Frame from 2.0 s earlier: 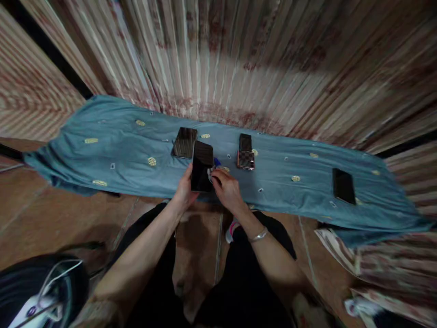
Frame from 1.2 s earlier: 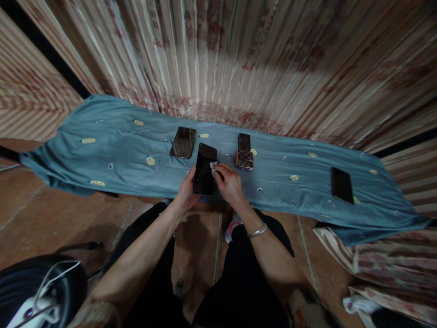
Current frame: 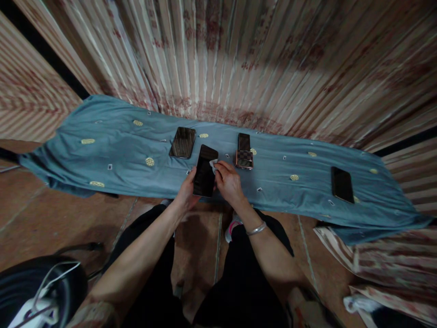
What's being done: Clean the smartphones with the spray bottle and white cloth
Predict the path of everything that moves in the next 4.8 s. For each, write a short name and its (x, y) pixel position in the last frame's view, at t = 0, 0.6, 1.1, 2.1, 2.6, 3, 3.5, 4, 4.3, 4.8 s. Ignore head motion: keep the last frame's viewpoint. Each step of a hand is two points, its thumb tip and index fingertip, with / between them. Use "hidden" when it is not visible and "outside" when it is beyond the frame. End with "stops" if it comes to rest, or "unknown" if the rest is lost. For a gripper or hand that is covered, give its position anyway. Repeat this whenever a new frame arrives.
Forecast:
white cloth: (214, 164) (214, 161) (218, 155) (215, 151) (212, 152) stops
left hand: (196, 168)/(210, 165) (197, 169)/(210, 166) (204, 170)/(216, 166) (208, 167)/(219, 165) (207, 167)/(217, 164) (208, 168)/(218, 165) (210, 168)/(221, 167) (206, 167)/(214, 164) (201, 166)/(213, 162) (202, 164)/(216, 162)
right hand: (217, 171)/(210, 165) (217, 168)/(210, 161) (221, 162)/(214, 154) (220, 162)/(211, 152) (218, 163)/(209, 154) (218, 164)/(209, 153) (221, 161)/(212, 150) (216, 165)/(207, 154) stops

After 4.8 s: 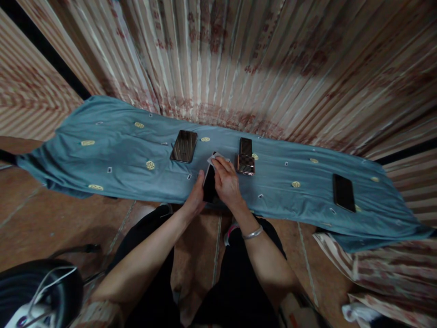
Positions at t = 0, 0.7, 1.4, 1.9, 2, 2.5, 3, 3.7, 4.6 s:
left hand: (203, 169)/(217, 167) (201, 171)/(217, 168) (199, 171)/(216, 168) (199, 169)/(216, 165) (196, 168)/(213, 164) (199, 170)/(213, 165) (199, 168)/(213, 164) (196, 168)/(213, 166) (195, 166)/(212, 166)
right hand: (218, 171)/(208, 159) (220, 168)/(211, 156) (220, 168)/(211, 157) (222, 168)/(214, 157) (219, 170)/(211, 159) (217, 172)/(209, 159) (216, 175)/(206, 162) (211, 178)/(202, 167) (209, 180)/(199, 169)

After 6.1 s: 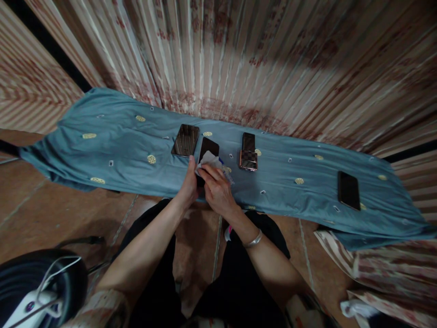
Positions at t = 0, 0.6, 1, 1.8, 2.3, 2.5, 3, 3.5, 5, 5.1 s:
black smartphone with silver edge: (206, 159) (206, 160) (203, 159) (198, 156) (199, 155) (202, 155) (207, 157) (208, 158) (214, 166) (211, 166)
white cloth: (208, 160) (207, 161) (208, 161) (205, 166) (206, 165) (208, 163) (212, 161) (213, 158) (226, 149) (223, 148)
right hand: (208, 180)/(195, 169) (207, 182)/(193, 171) (208, 181)/(194, 171) (205, 185)/(191, 177) (206, 184)/(192, 176) (208, 183)/(195, 173) (211, 179)/(200, 169) (213, 177)/(202, 165) (224, 164)/(217, 151) (222, 164)/(214, 151)

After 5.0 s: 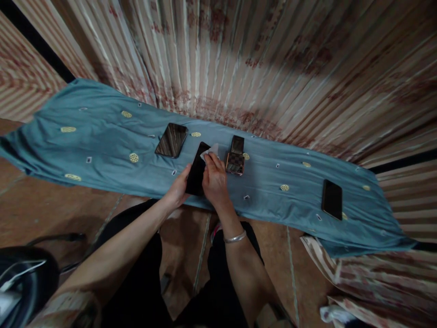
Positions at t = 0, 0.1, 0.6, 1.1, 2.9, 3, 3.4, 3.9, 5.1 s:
black smartphone with silver edge: (198, 169) (194, 169) (190, 171) (187, 169) hidden (185, 165) (185, 162) (187, 167) (188, 165)
white cloth: (210, 152) (207, 151) (198, 151) (195, 151) (190, 156) (193, 154) (195, 158) (195, 160) (195, 163)
left hand: (191, 165)/(201, 161) (188, 165)/(199, 161) (183, 167)/(195, 164) (178, 167)/(189, 163) unknown
right hand: (207, 168)/(201, 154) (205, 167)/(198, 153) (201, 166)/(195, 151) (198, 166)/(192, 151) (193, 174)/(184, 158) (197, 171)/(191, 155) (196, 175)/(194, 157) (195, 177)/(193, 160) (194, 176)/(191, 161)

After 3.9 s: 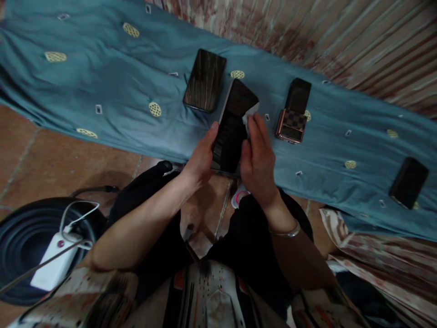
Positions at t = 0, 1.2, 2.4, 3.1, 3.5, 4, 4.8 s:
black smartphone with silver edge: (233, 125) (231, 122) (230, 128) (233, 140) (235, 143) (241, 145) (237, 140)
white cloth: (250, 114) (246, 119) (239, 128) (241, 119) (245, 114) (249, 111) (259, 116)
left hand: (218, 123)/(236, 124) (215, 121)/(230, 112) (216, 123)/(234, 123) (230, 132)/(240, 132) (235, 133)/(243, 137) (237, 137)/(250, 149) (226, 132)/(245, 136)
right hand: (247, 141)/(244, 115) (243, 140)/(239, 116) (241, 146)/(228, 128) (240, 141)/(226, 119) (239, 138)/(227, 121) (258, 123)/(248, 103) (266, 122)/(256, 108)

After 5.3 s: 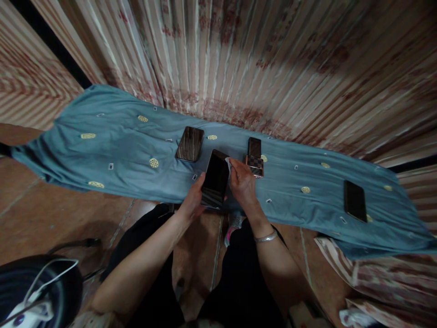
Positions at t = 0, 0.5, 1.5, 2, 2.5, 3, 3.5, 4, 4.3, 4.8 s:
black smartphone with silver edge: (215, 179) (212, 175) (206, 171) (205, 170) (200, 167) (197, 166) (195, 165) (198, 165) stops
white cloth: (228, 163) (223, 165) (215, 171) (213, 172) (208, 178) (204, 181) (202, 183) (198, 185) (200, 185) (195, 186)
left hand: (206, 173)/(219, 171) (201, 171)/(216, 168) (196, 167)/(208, 162) (194, 167)/(206, 161) (190, 164)/(205, 160) (187, 163)/(202, 158) (184, 162)/(198, 156) (187, 164)/(199, 160) (188, 162)/(200, 161) (190, 167)/(200, 167)
right hand: (233, 168)/(225, 159) (228, 170)/(220, 162) (222, 175)/(212, 166) (221, 177)/(210, 169) (216, 181)/(205, 174) (212, 185)/(202, 178) (208, 189)/(198, 181) (203, 192)/(192, 182) (205, 190)/(196, 182) (200, 191)/(188, 184)

